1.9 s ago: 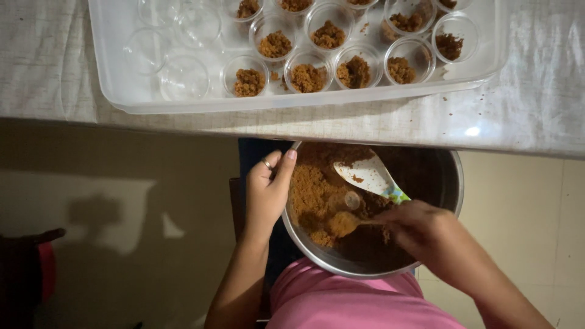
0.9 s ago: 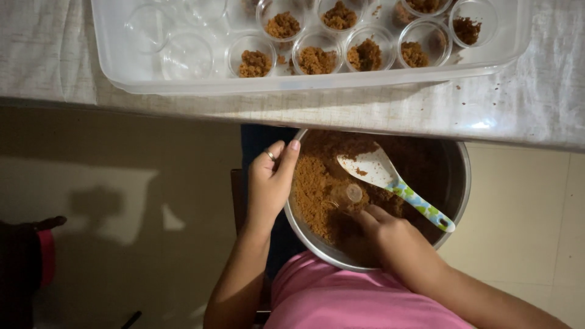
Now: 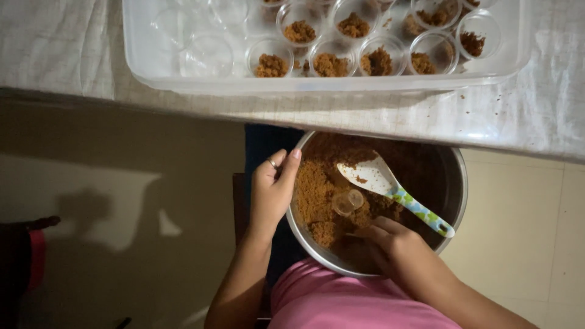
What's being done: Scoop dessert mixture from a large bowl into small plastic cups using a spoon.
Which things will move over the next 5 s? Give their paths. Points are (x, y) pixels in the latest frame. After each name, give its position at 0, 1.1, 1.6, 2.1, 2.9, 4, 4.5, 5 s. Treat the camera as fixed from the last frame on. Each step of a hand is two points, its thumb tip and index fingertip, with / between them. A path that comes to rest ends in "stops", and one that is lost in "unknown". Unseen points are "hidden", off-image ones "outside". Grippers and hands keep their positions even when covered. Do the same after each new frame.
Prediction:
small metal spoon: (348, 236) outside outside outside hidden (327, 205) (385, 196) (342, 65)
left hand: (297, 154)/(293, 178) (294, 131)/(299, 142) (295, 138)/(298, 136) (297, 140)/(302, 138) (298, 138)/(299, 149) (294, 153)/(290, 179) (291, 144)/(293, 162) (297, 138)/(298, 157)
right hand: (369, 250)/(363, 234) outside outside outside (522, 113)/(516, 92) (364, 218)/(342, 199) (451, 193)/(416, 182) unknown

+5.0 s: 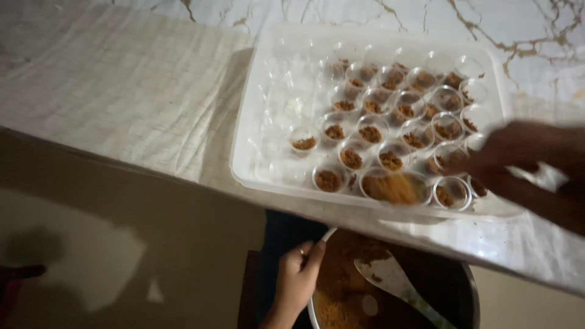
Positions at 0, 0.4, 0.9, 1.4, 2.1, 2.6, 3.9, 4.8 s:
small metal spoon: (368, 203) (334, 97) (328, 85) (344, 209) (359, 320) (373, 321) outside outside
left hand: (321, 244)/(320, 260) (322, 239)/(325, 245) (323, 240)/(326, 244) (319, 242)/(325, 243) (320, 252)/(321, 271) stops

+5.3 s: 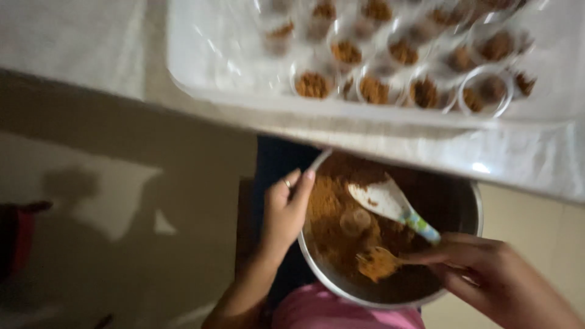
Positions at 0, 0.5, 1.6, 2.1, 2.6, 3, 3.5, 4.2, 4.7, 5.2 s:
small metal spoon: (389, 262) outside outside outside (464, 15) (502, 63) (422, 275) (359, 223) (346, 230) (357, 222)
left hand: (310, 175)/(308, 196) (313, 156)/(317, 169) (307, 163)/(310, 159) (303, 171)/(308, 170) (325, 173)/(322, 194) (324, 176)/(329, 184) (315, 190)/(320, 198) (316, 195)/(314, 219) stops
right hand: (441, 276)/(420, 260) outside outside unknown

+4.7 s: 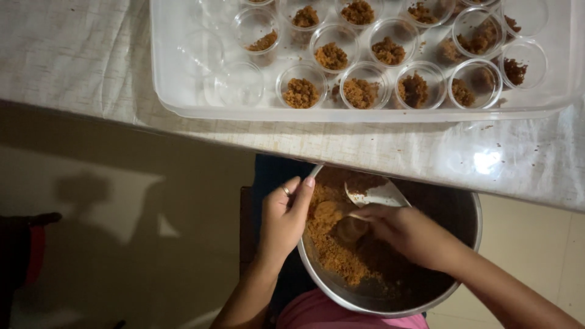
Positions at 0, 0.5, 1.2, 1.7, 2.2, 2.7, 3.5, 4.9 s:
small metal spoon: (342, 214) (352, 206) (344, 213) (356, 221) (340, 227) (338, 236) (349, 261) outside
right hand: (376, 228)/(358, 212) (385, 221)/(374, 205) (373, 223)/(353, 208) (391, 231)/(368, 220) (374, 252)/(354, 224) (368, 255)/(349, 234) (386, 269)/(360, 258) outside

